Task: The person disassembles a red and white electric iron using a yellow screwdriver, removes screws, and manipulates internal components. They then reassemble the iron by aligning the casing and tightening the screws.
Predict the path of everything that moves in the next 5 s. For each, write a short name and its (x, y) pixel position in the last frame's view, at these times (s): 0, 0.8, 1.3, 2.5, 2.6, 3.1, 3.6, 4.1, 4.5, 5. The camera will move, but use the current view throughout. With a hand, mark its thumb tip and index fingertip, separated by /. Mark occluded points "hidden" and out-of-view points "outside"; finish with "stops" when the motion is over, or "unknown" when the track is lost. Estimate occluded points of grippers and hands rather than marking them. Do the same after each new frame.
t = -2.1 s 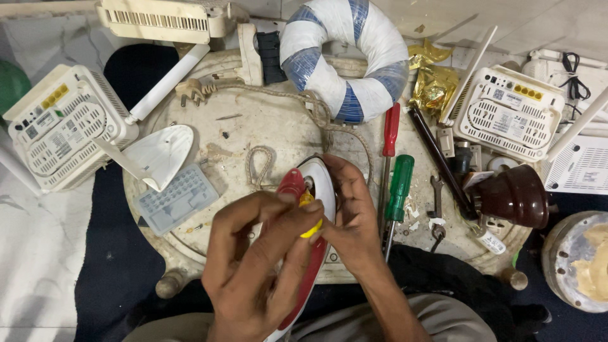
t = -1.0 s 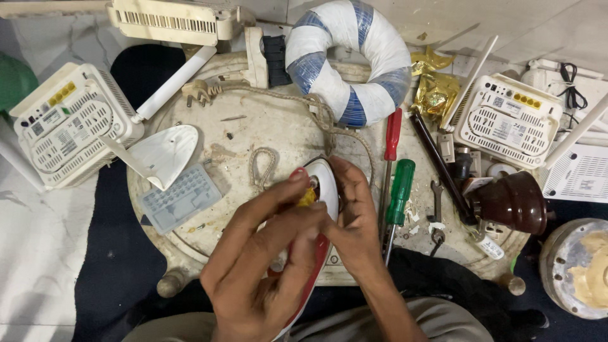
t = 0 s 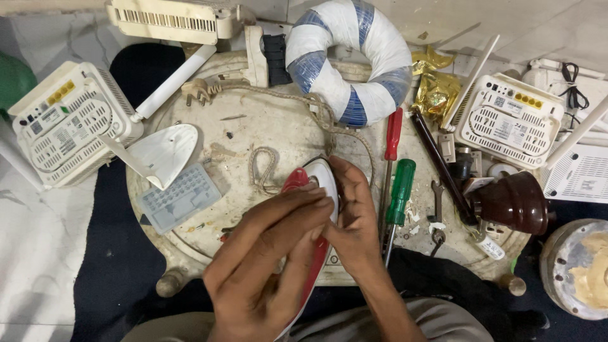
yellow screwdriver: (309, 205) (307, 210) (308, 206) (299, 228) (301, 223) (306, 196) (300, 194) (303, 194) (306, 200) (309, 207)
left hand: (314, 233)/(316, 212) (324, 238)/(315, 220) (312, 220)/(309, 203) (314, 235)/(307, 187) (309, 234)/(304, 177) (305, 224)/(306, 196) (306, 220)/(298, 196) (320, 224)/(313, 198) (320, 205)/(321, 175) (321, 209)/(316, 182)

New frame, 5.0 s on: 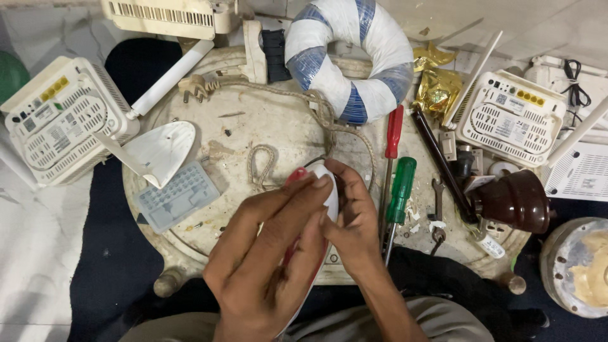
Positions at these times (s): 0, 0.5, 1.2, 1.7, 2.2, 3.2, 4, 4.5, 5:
yellow screwdriver: (308, 209) (312, 217) (360, 245) (355, 246) (376, 256) (293, 240) (292, 249) (292, 248) (289, 238)
red and white electric iron: (299, 245) (301, 245) (298, 246) (291, 247) (278, 240) (299, 265) stops
left hand: (320, 211)/(315, 184) (329, 226)/(313, 195) (303, 216)/(312, 188) (336, 256)/(344, 212) (353, 264)/(372, 225) (320, 231)/(285, 224) (312, 232)/(288, 217) (311, 228)/(283, 213) (310, 221)/(282, 220)
right hand: (314, 213)/(328, 160) (307, 218)/(323, 162) (300, 222)/(320, 164) (317, 203)/(318, 167) (317, 200)/(319, 166) (303, 225)/(315, 169) (298, 219)/(308, 176) stops

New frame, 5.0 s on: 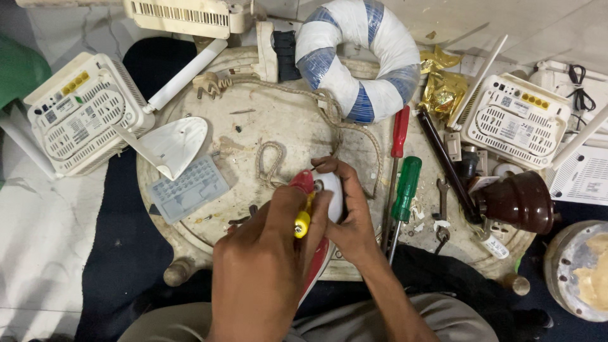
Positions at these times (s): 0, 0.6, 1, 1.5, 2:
yellow screwdriver: (304, 218) (318, 219) (289, 198) (304, 206) (298, 199)
left hand: (324, 203)/(298, 201) (332, 217)/(313, 190) (317, 197)/(292, 174) (323, 213)/(318, 157) (317, 204)/(303, 168)

